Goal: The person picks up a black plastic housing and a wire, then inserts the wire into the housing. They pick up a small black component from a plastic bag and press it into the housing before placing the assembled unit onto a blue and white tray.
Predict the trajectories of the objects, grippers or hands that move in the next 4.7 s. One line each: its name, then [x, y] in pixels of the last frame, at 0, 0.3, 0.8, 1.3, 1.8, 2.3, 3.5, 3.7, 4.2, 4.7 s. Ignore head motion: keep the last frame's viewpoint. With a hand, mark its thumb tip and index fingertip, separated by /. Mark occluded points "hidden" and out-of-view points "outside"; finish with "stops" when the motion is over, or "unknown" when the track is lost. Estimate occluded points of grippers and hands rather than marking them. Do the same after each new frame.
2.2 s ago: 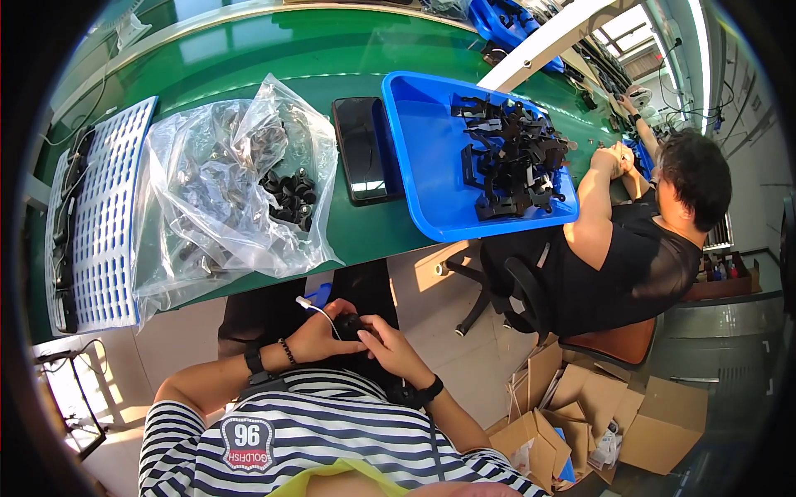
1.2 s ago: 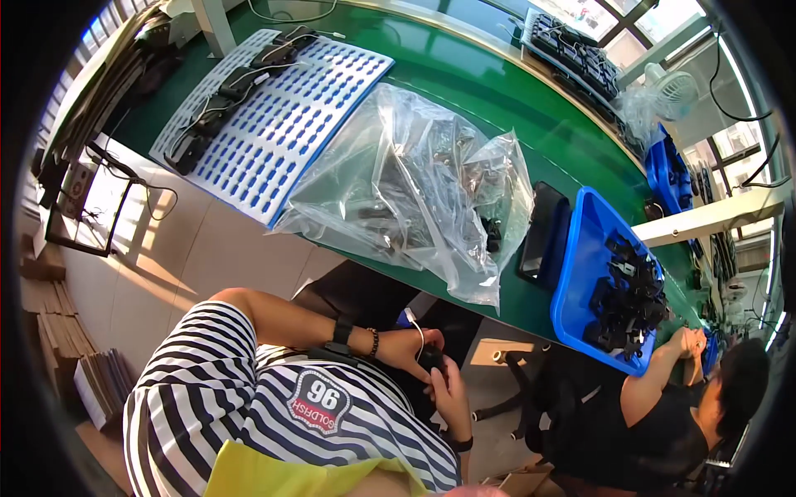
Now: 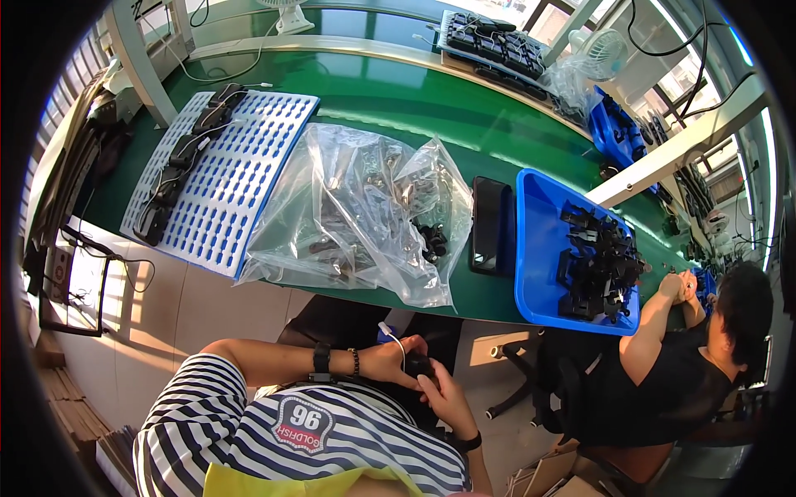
black plastic housing with white wire: [419, 365] [418, 364] [417, 365] [418, 360] [416, 358] [411, 383] [392, 362] [396, 369] [395, 370] [397, 363]
left hand: [420, 392]/[424, 354] [418, 391]/[423, 353] [420, 390]/[425, 353] [418, 385]/[424, 348] [418, 383]/[424, 345] [406, 396]/[428, 374] [395, 370]/[406, 357] [395, 380]/[404, 367] [396, 378]/[396, 367] [402, 368]/[401, 362]
right hand: [423, 373]/[424, 363] [423, 373]/[425, 362] [422, 373]/[427, 358] [422, 367]/[426, 355] [420, 364]/[425, 353] [409, 377]/[410, 372] [477, 329]/[479, 323] [462, 235]/[457, 221] [439, 235]/[442, 226] [443, 225]/[444, 218]

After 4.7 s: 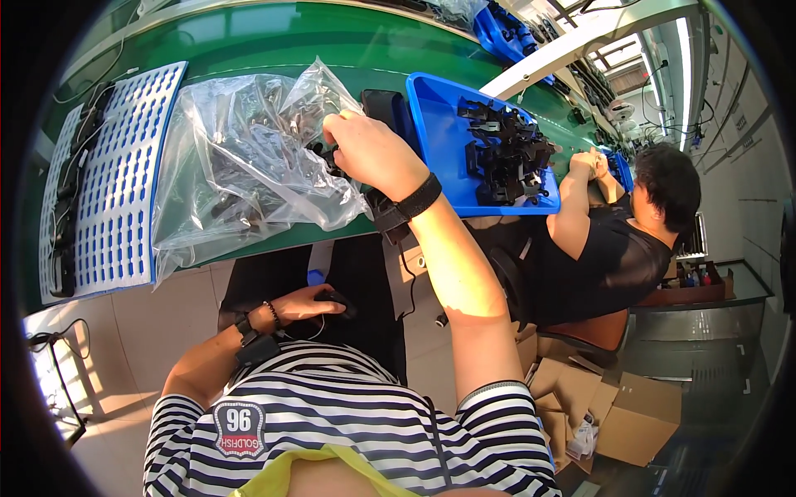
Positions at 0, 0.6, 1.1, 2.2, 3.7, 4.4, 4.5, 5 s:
black plastic housing with white wire: [337, 304] [351, 304] [352, 303] [355, 308] [358, 319] [358, 319] [353, 318] [351, 322]
small black component: [327, 140] [404, 254] [363, 301] [366, 311] hidden hidden hidden hidden
left hand: [343, 307]/[339, 302] [343, 305]/[347, 302] [356, 304]/[355, 306] [362, 313]/[353, 310] [363, 329]/[356, 309] stops
right hand: [339, 149]/[339, 142] [397, 255]/[395, 245] [366, 306]/[366, 300] [374, 314]/[372, 306] [372, 330]/[381, 327] [369, 327]/[378, 321] stops

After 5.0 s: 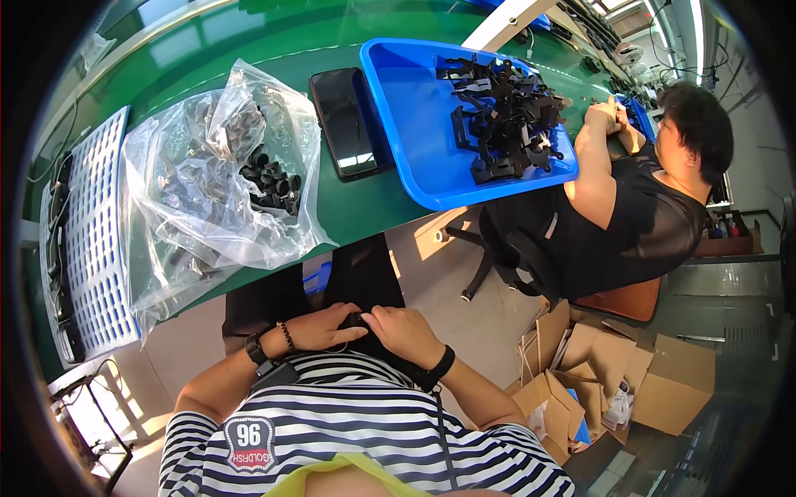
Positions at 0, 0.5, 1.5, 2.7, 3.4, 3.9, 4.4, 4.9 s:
black plastic housing with white wire: [356, 323] [359, 311] [363, 320] [359, 319] [360, 321] [371, 313] stops
left hand: [362, 331]/[357, 310] [364, 317]/[364, 306] [368, 333]/[372, 315] [367, 330]/[367, 313] [366, 329]/[365, 314] [372, 324]/[373, 303] stops
right hand: [370, 325]/[379, 319] [375, 324]/[382, 312] [375, 328]/[385, 324] [374, 328]/[385, 324] [374, 324]/[379, 317] [379, 317]/[379, 303] stops

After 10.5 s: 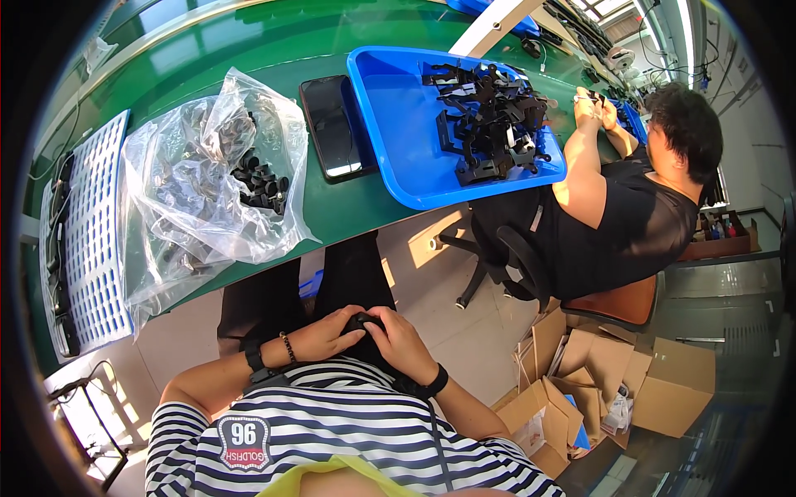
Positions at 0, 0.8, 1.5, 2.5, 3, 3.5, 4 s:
right hand: [369, 328]/[372, 313] [370, 329]/[372, 316] [370, 329]/[371, 313] [369, 329]/[372, 314] [369, 328]/[371, 315] [369, 328]/[371, 317] [565, 226]/[560, 224]

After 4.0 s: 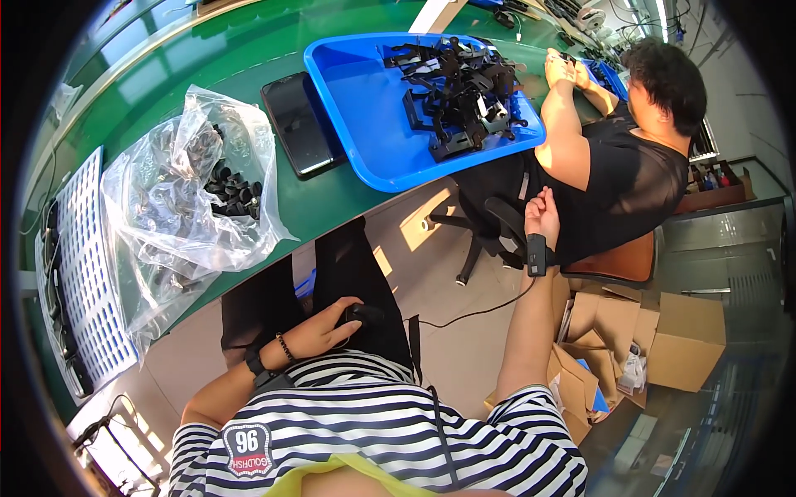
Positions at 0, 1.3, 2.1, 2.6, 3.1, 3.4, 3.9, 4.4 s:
black plastic housing with white wire: [363, 316] [363, 308] [347, 304] [373, 318] [198, 49] [163, 25] hidden hidden
left hand: [358, 327]/[362, 302] [349, 310]/[357, 293] [353, 308]/[355, 297] [338, 280]/[359, 291] [327, 273]/[348, 279] [325, 274]/[342, 280] [321, 266]/[336, 272] [323, 272]/[339, 279]
right hand: [552, 189]/[546, 188] [368, 320]/[366, 294] [348, 324]/[355, 294] [381, 328]/[364, 283] [190, 40]/[201, 42] [155, 37]/[159, 26] [55, 230]/[54, 196] unknown

